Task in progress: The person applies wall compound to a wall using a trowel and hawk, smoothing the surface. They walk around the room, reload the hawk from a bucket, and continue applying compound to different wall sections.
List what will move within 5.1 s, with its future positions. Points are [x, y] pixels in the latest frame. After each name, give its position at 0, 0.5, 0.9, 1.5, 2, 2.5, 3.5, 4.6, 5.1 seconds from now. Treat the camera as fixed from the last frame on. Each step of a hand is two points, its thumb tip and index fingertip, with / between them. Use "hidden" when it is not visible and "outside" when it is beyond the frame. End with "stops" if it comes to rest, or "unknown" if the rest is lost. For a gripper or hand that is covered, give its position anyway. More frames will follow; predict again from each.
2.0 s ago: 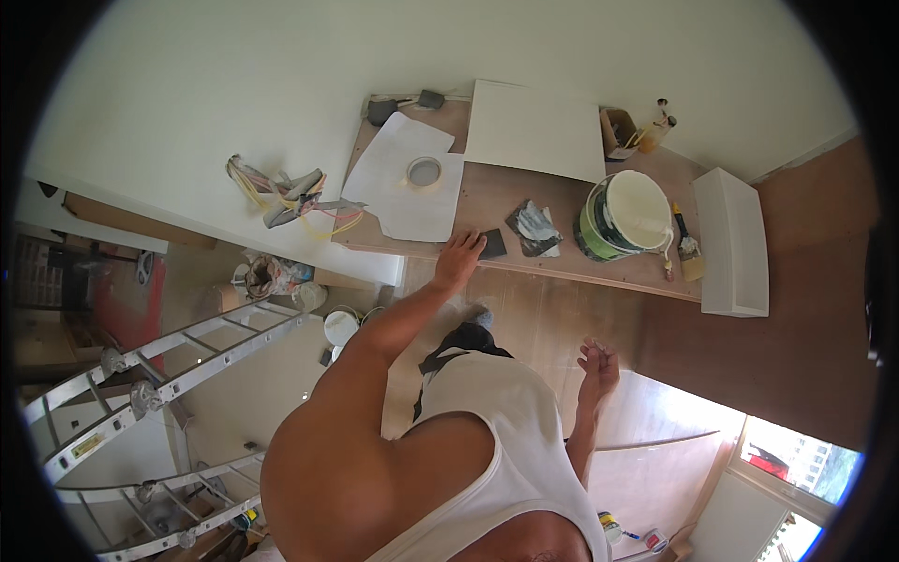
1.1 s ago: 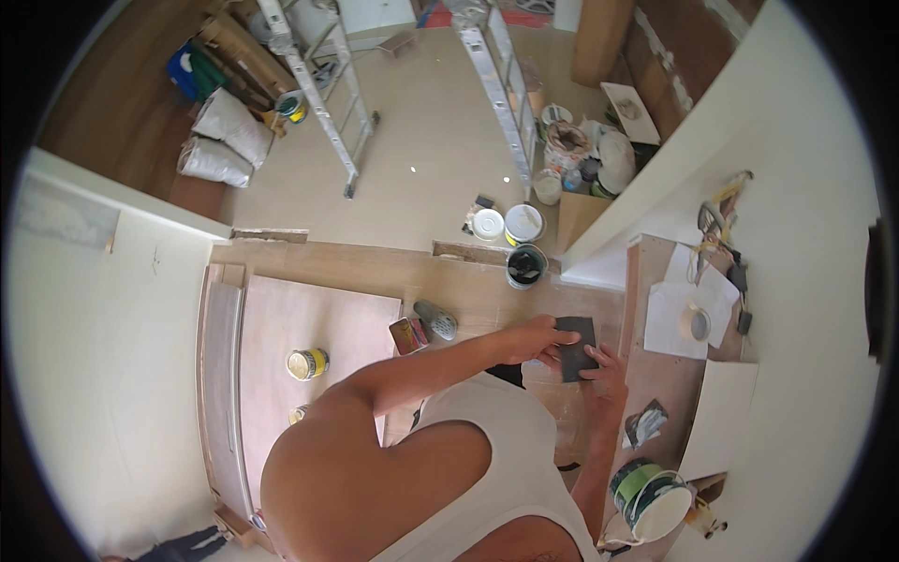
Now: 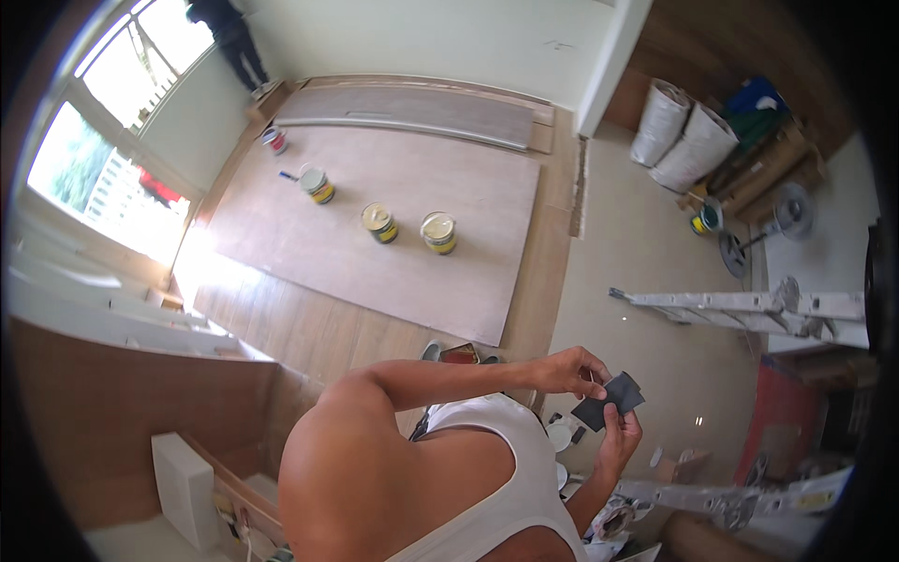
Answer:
dark sandpaper sheet: [608, 400] [596, 285] [618, 220] [635, 173] [654, 140] [658, 128] [718, 132] [731, 135] [731, 130]
left hand: [602, 394]/[604, 388] [600, 275]/[592, 274] [622, 214]/[603, 210] [627, 157]/[631, 161] [648, 129]/[648, 138] [657, 120]/[653, 128] [716, 124]/[714, 133] [733, 133]/[729, 140] [735, 131]/[729, 139]
right hand: [609, 403]/[612, 393] [620, 284]/[610, 277] [635, 227]/[624, 235] [647, 181]/[640, 181] [660, 150]/[657, 149] [668, 134]/[663, 138] [723, 136]/[723, 139] [730, 133]/[737, 143] [727, 126]/[736, 130]

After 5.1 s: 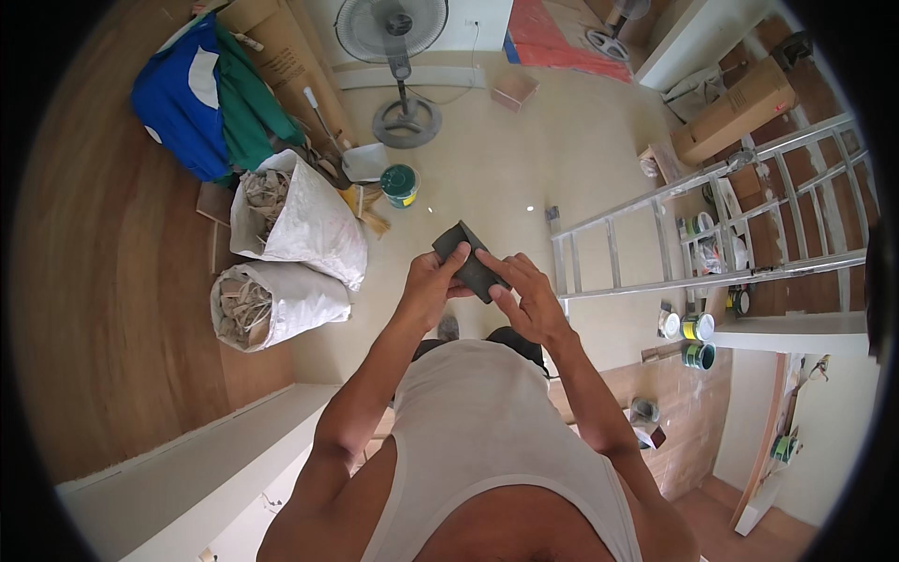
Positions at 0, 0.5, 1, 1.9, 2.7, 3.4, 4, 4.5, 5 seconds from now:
dark sandpaper sheet: [469, 261] [500, 246] [495, 262] [477, 284] [466, 258] [474, 230] [468, 247] [473, 260] [474, 259]
left hand: [462, 244]/[475, 258] [473, 250]/[476, 254] [488, 264]/[487, 250] [469, 248]/[468, 269] [454, 247]/[453, 246] [462, 245]/[456, 233] [464, 262]/[456, 263] [467, 264]/[458, 273] [463, 267]/[450, 276]
right hand: [490, 292]/[484, 254] [502, 270]/[496, 261] [511, 265]/[512, 245] [491, 251]/[489, 267] [477, 249]/[476, 268] [489, 248]/[485, 267] [478, 272]/[486, 275] [469, 288]/[470, 292] [468, 287]/[469, 285]

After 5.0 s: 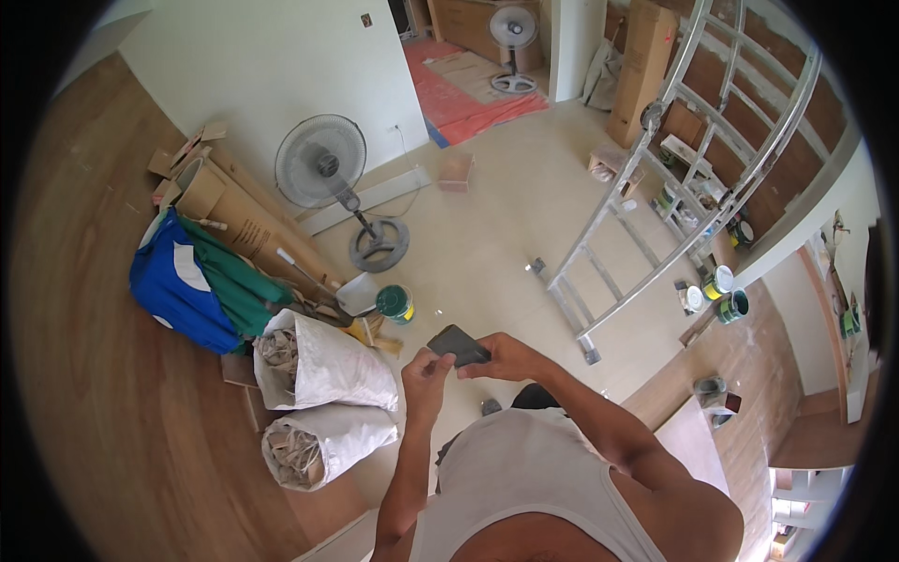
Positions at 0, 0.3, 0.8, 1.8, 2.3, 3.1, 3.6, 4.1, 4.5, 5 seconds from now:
dark sandpaper sheet: [458, 347] [460, 345] [478, 275] [514, 108] [539, 74] [628, 78] [638, 107] [609, 137] [624, 165] [627, 170]
metal putty scraper: hidden hidden hidden [675, 191] [675, 191] [675, 191] [675, 191] [675, 191] [673, 191] [638, 170]
left hand: [452, 357]/[446, 369] [451, 347]/[441, 359] [461, 269]/[459, 277] [506, 100]/[504, 105] [531, 65]/[530, 68] [629, 77]/[626, 80] [644, 108]/[640, 113] [618, 139]/[611, 142] [632, 167]/[627, 167] [637, 173]/[633, 174]
right hand: [461, 371]/[464, 369] [462, 369]/[468, 366] [472, 287]/[476, 291] [505, 108]/[506, 117] [531, 69]/[535, 77] [636, 75]/[631, 84] [648, 108]/[638, 111] [652, 198]/[663, 206] [668, 197]/[672, 206] [665, 187]/[661, 199]

